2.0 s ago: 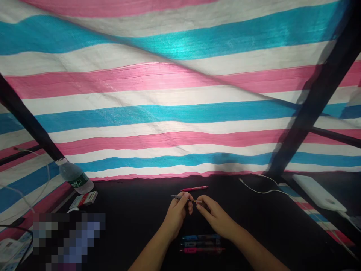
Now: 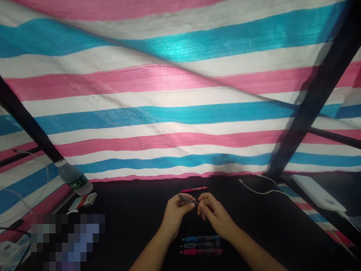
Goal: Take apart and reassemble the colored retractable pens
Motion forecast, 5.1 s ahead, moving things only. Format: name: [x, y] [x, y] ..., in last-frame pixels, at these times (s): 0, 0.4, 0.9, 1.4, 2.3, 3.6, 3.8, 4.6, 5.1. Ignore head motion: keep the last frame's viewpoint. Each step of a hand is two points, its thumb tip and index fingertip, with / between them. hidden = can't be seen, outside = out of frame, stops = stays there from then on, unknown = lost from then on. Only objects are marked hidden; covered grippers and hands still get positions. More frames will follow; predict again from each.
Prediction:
black and gray retractable pen: [195, 202] [195, 202] [194, 201] [196, 202] [196, 202] [195, 202] [196, 203] [194, 201] [217, 196]
left hand: [196, 205]/[192, 199] [195, 205]/[191, 198] [193, 202]/[189, 197] [195, 204]/[191, 198] [196, 206]/[192, 199] [195, 204]/[192, 199] [196, 205]/[193, 199] [195, 206]/[193, 200] [194, 207]/[191, 191]
right hand: [199, 203]/[197, 202] [199, 202]/[198, 210] [197, 206]/[199, 204] [199, 202]/[201, 211] [199, 202]/[200, 212] [197, 204]/[199, 207] [198, 200]/[199, 213] [206, 195]/[201, 198] [230, 179]/[230, 186]

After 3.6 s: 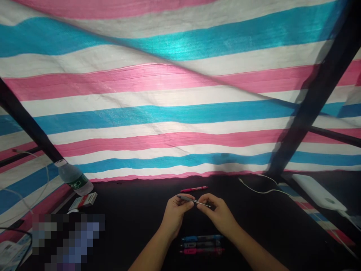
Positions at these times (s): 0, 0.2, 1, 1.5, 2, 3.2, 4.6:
black and gray retractable pen: [195, 202] [196, 202] [195, 200] [217, 196] [218, 197] [215, 199] [200, 233]
left hand: [195, 204]/[192, 198] [196, 205]/[193, 199] [195, 206]/[194, 199] [194, 206]/[191, 191] [193, 204]/[190, 193] [200, 207]/[200, 200] [197, 232]/[198, 233]
right hand: [197, 204]/[199, 206] [199, 199]/[199, 213] [207, 194]/[201, 198] [231, 178]/[230, 186] [235, 181]/[238, 194] [232, 182]/[230, 201] [206, 232]/[205, 234]

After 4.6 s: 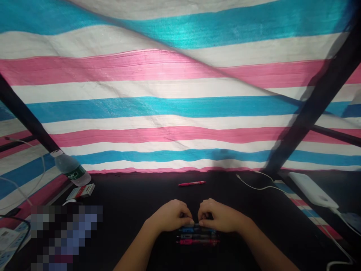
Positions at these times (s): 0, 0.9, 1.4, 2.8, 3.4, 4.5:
red retractable pen: [192, 184] [191, 186] [193, 194] [193, 197] stops
left hand: [193, 224]/[195, 225] [185, 193]/[187, 186] [184, 192]/[188, 191] [189, 199]/[188, 196] [189, 199]/[190, 200] [192, 203]/[193, 204]
right hand: [202, 224]/[201, 226] [199, 197]/[196, 197] [201, 194]/[196, 187] [199, 194]/[198, 198] [197, 195]/[197, 199] [198, 198]/[196, 199]

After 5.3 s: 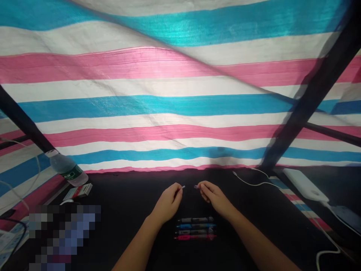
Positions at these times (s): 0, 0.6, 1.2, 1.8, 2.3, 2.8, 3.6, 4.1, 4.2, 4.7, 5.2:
red retractable pen: [191, 187] [191, 190] [192, 192] [195, 195] [190, 191] stops
left hand: [182, 189]/[182, 196] [186, 189]/[187, 190] [187, 187]/[190, 190] [193, 193]/[194, 197] [189, 189]/[191, 192] [190, 190]/[191, 192] [187, 186]/[188, 192] [191, 189]/[190, 195] [191, 190]/[191, 194] [192, 190]/[190, 194] [188, 187]/[186, 191]
right hand: [200, 183]/[197, 189] [196, 189]/[194, 194] [201, 184]/[200, 187] [202, 187]/[202, 189] [207, 178]/[206, 185] [194, 193]/[193, 195] [196, 188]/[197, 192] [192, 194]/[193, 199] [193, 193]/[191, 194] [208, 180]/[207, 181] [196, 189]/[193, 189]

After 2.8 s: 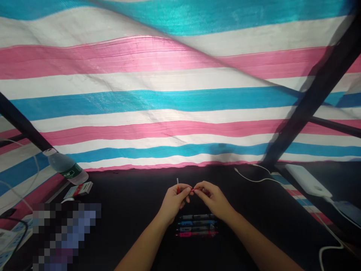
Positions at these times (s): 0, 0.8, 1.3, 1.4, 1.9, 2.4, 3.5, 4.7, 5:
left hand: [192, 187]/[192, 190] [188, 184]/[189, 189] [192, 187]/[191, 192] [192, 187]/[192, 192] [193, 188]/[191, 191] [189, 185]/[187, 189] [188, 191]/[194, 190] [172, 177]/[172, 176] [187, 186]/[187, 184]
right hand: [195, 190]/[194, 193] [197, 185]/[198, 190] [193, 191]/[194, 196] [195, 191]/[192, 192] [210, 178]/[208, 179] [197, 187]/[194, 187] [200, 189]/[197, 184] [191, 198]/[188, 199] [191, 198]/[190, 201]

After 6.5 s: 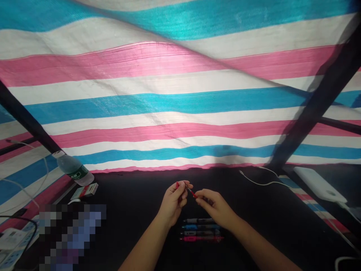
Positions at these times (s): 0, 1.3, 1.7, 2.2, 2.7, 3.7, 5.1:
left hand: [185, 182]/[189, 183] [172, 175]/[181, 179] [173, 176]/[182, 180] [188, 185]/[186, 183] [200, 195]/[198, 192] [192, 188]/[190, 187] [195, 194]/[192, 188]
right hand: [196, 199]/[193, 200] [195, 202]/[192, 203] [196, 200]/[193, 202] [198, 196]/[199, 198] [197, 199]/[199, 197] [202, 196]/[198, 191] [200, 192]/[200, 205]

